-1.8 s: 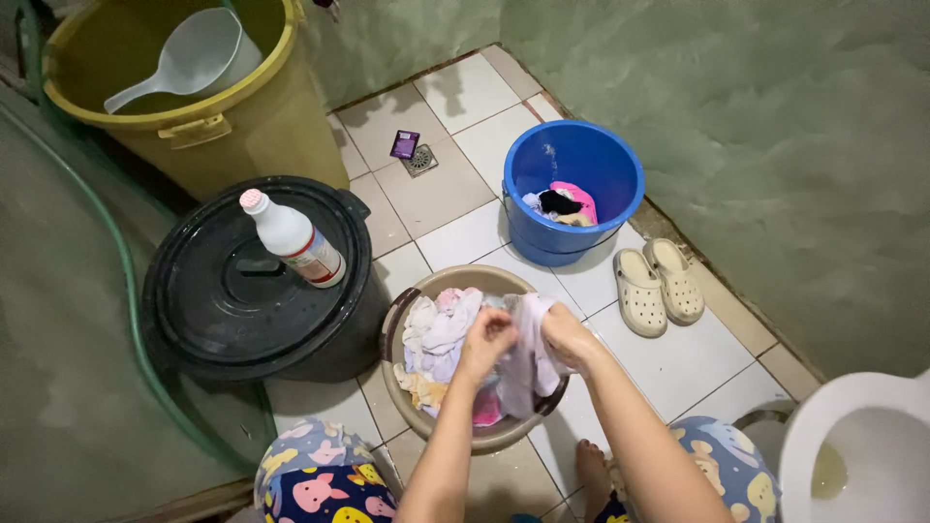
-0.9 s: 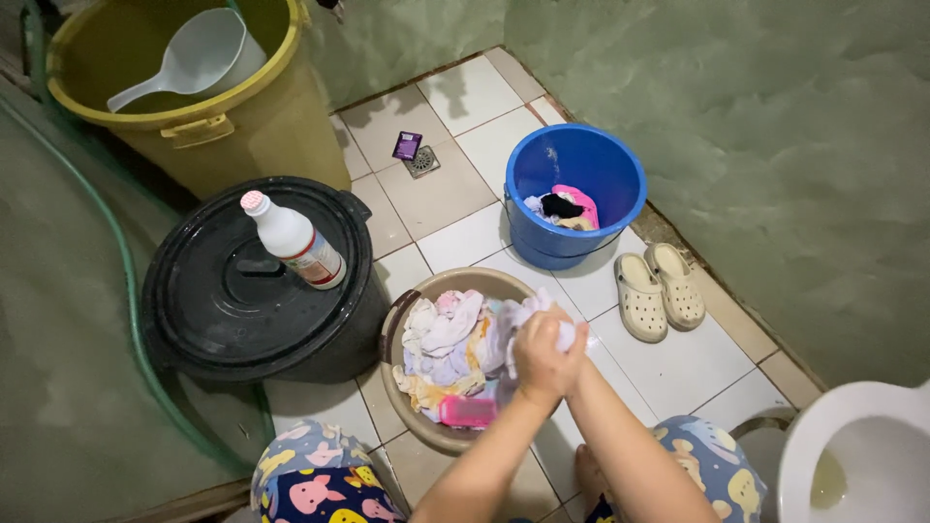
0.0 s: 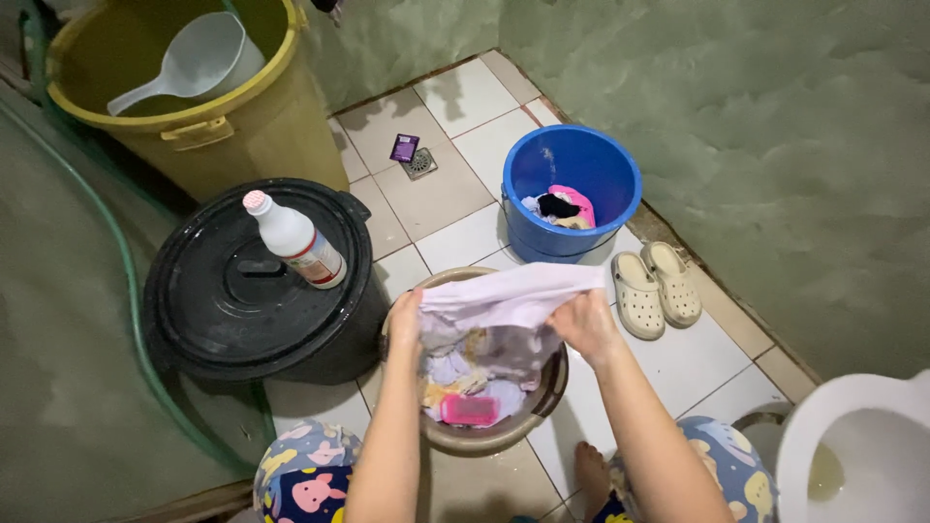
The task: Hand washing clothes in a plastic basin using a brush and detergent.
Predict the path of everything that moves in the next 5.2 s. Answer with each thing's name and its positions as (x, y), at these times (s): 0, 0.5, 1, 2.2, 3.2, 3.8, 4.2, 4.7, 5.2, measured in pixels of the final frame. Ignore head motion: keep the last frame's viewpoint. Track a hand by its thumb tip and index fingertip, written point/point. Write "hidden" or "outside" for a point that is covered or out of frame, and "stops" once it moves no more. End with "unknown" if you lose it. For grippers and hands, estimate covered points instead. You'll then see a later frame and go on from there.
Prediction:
pale lilac printed shirt: (506, 308) (498, 312) (499, 314) (528, 306) (506, 304) (517, 344) (551, 318) (501, 338) (502, 316)
left hand: (416, 290)/(420, 294) (398, 264)/(404, 268) (407, 278)/(412, 284) (485, 259)/(490, 266) (494, 232)/(486, 231) (526, 312)/(520, 267) (496, 347)/(499, 333) (454, 325)/(455, 323) (424, 326)/(430, 321)
right hand: (593, 268)/(540, 269) (604, 265)/(560, 268) (612, 264)/(573, 265) (638, 203)/(618, 206) (581, 299)/(565, 286) (539, 322)/(526, 323) (609, 285)/(573, 272) (520, 319)/(503, 315) (553, 302)/(544, 278)

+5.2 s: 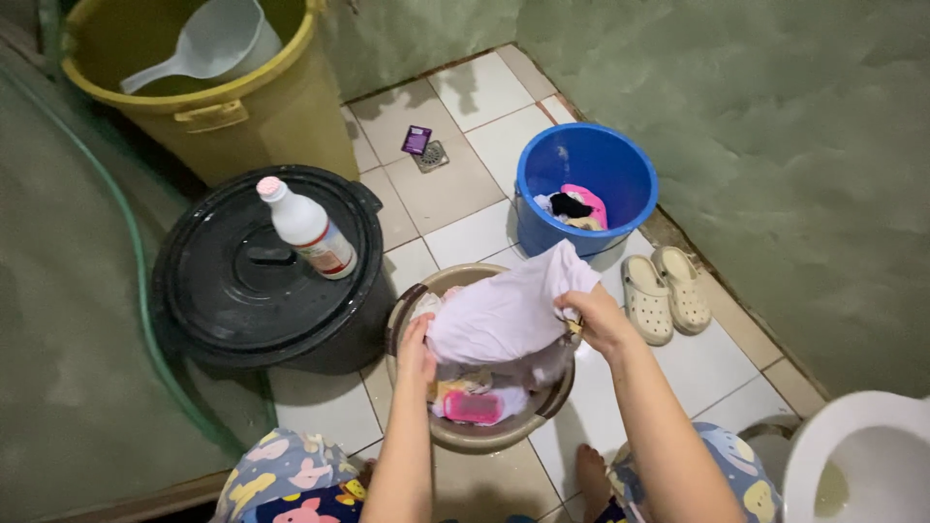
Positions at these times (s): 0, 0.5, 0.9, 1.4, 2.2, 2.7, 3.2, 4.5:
pale lilac printed shirt: (506, 312) (497, 351) (504, 339) (513, 333) (529, 325) (542, 319) (510, 298) (526, 316)
left hand: (426, 318)/(432, 314) (486, 317)/(482, 302) (494, 320)/(489, 311) (497, 324)/(498, 322) (416, 367)/(418, 356) (521, 337)/(522, 325) (442, 273)/(470, 262) (445, 298)/(452, 293)
right hand: (559, 300)/(551, 275) (495, 320)/(494, 301) (499, 321)/(510, 301) (515, 327)/(517, 301) (594, 294)/(595, 280) (554, 325)/(547, 272) (576, 309)/(577, 258) (601, 271)/(591, 250)

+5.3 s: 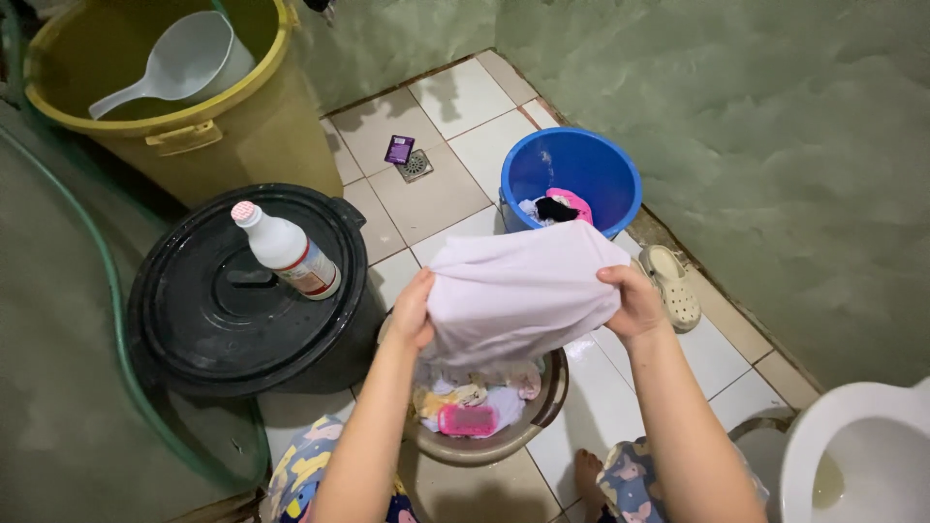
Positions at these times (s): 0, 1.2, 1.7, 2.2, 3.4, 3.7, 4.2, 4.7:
pale lilac printed shirt: (520, 293) (520, 321) (528, 284) (502, 293) (500, 290) (503, 300) (489, 312) (509, 310)
left hand: (435, 275)/(451, 261) (483, 342)/(490, 317) (412, 269)/(422, 261) (384, 257)/(398, 253) (381, 251)/(384, 249) (389, 256)/(390, 245) (371, 255)/(369, 244) (430, 299)/(424, 254)
right hand: (603, 273)/(578, 249) (549, 277)/(522, 274) (614, 270)/(603, 235) (612, 279)/(602, 236) (603, 254)/(595, 250) (609, 247)/(594, 242) (570, 312)/(565, 304) (580, 258)/(568, 257)

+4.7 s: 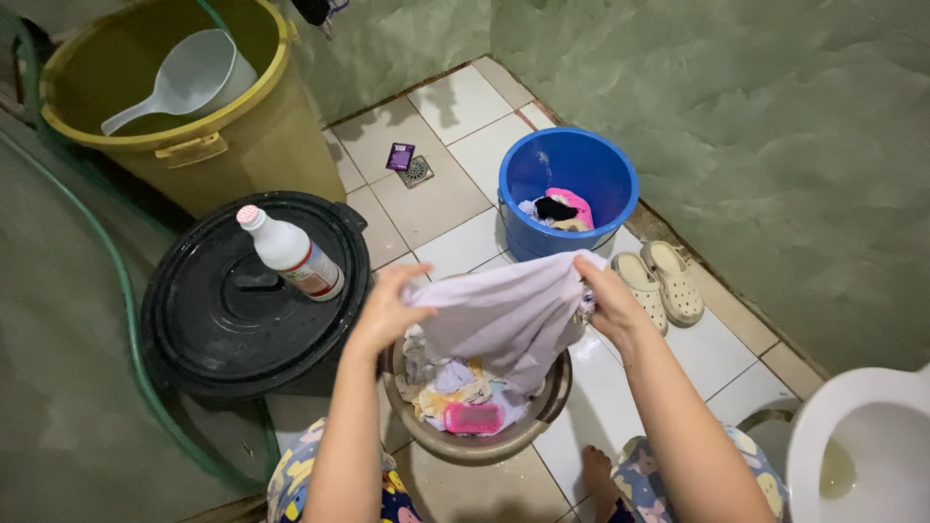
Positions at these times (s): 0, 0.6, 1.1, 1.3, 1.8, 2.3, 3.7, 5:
pale lilac printed shirt: (509, 314) (493, 292) (488, 304) (491, 315) (503, 316) (522, 316) (525, 330) (508, 362)
left hand: (429, 306)/(422, 261) (382, 259)/(384, 248) (380, 257)/(381, 248) (384, 264)/(387, 253) (426, 279)/(428, 266) (465, 287)/(476, 292) (511, 375)/(513, 361) (486, 301)/(485, 303)
right hand: (577, 260)/(566, 260) (573, 283)/(564, 257) (584, 258)/(574, 257) (578, 261)/(563, 264) (565, 273)/(543, 277) (589, 283)/(568, 268) (569, 297)/(526, 285) (523, 312)/(507, 320)

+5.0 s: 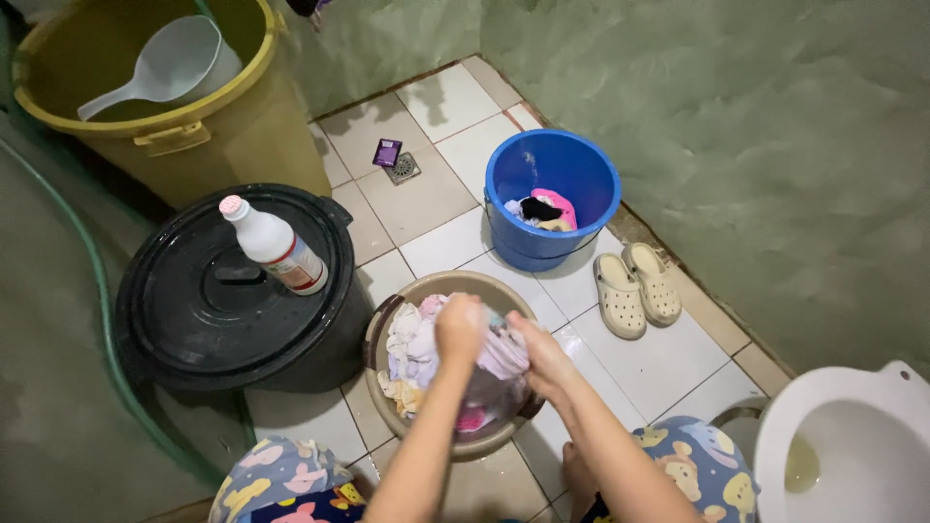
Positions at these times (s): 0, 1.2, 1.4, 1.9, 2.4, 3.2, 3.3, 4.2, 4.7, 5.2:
pale lilac printed shirt: (497, 363) (476, 321) (479, 313) (483, 313) (503, 327) (489, 337) (497, 330) (525, 335) (500, 367) (514, 335)
left hand: (476, 302)/(476, 304) (389, 291)/(394, 267) (426, 328)/(398, 264) (364, 276)/(375, 259) (473, 325)/(459, 306) (474, 273)/(478, 289) (492, 285)/(491, 285) (520, 300)/(513, 311) (495, 289)/(482, 304) (481, 350)/(480, 328)
right hand: (513, 314)/(497, 321) (562, 292)/(529, 288) (537, 309)/(530, 275) (559, 288)/(528, 283) (584, 282)/(546, 276) (484, 355)/(475, 321) (487, 348)/(481, 340) (518, 311)/(503, 319) (499, 339)/(480, 333) (542, 321)/(517, 301)

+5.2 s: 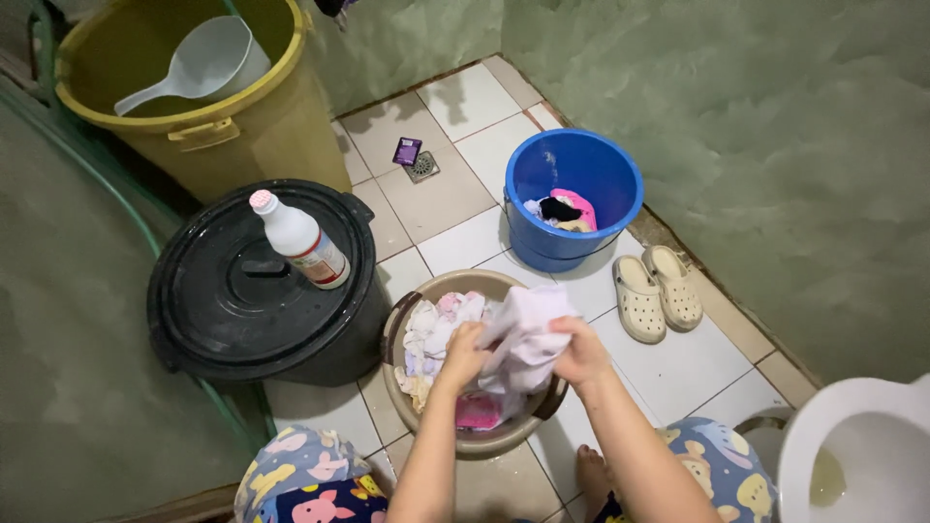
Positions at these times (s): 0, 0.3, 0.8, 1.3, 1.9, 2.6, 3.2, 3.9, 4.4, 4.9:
pale lilac printed shirt: (526, 337) (503, 356) (520, 339) (502, 343) (511, 355) (501, 358) (531, 332) (534, 320) (516, 347) (519, 335)
left hand: (492, 352)/(491, 330) (567, 358)/(555, 319) (582, 358)/(565, 362) (479, 305)/(483, 291) (575, 356)/(557, 330) (495, 309)/(489, 309) (502, 368)/(495, 328) (533, 309)/(527, 323) (524, 321)/(517, 332) (481, 346)/(493, 321)
right hand: (555, 324)/(530, 303) (560, 316)/(539, 313) (528, 321)/(515, 320) (554, 300)/(507, 306) (550, 307)/(540, 328) (509, 336)/(496, 337) (576, 296)/(530, 295) (535, 321)/(525, 326) (525, 312)/(510, 315) (561, 307)/(532, 295)

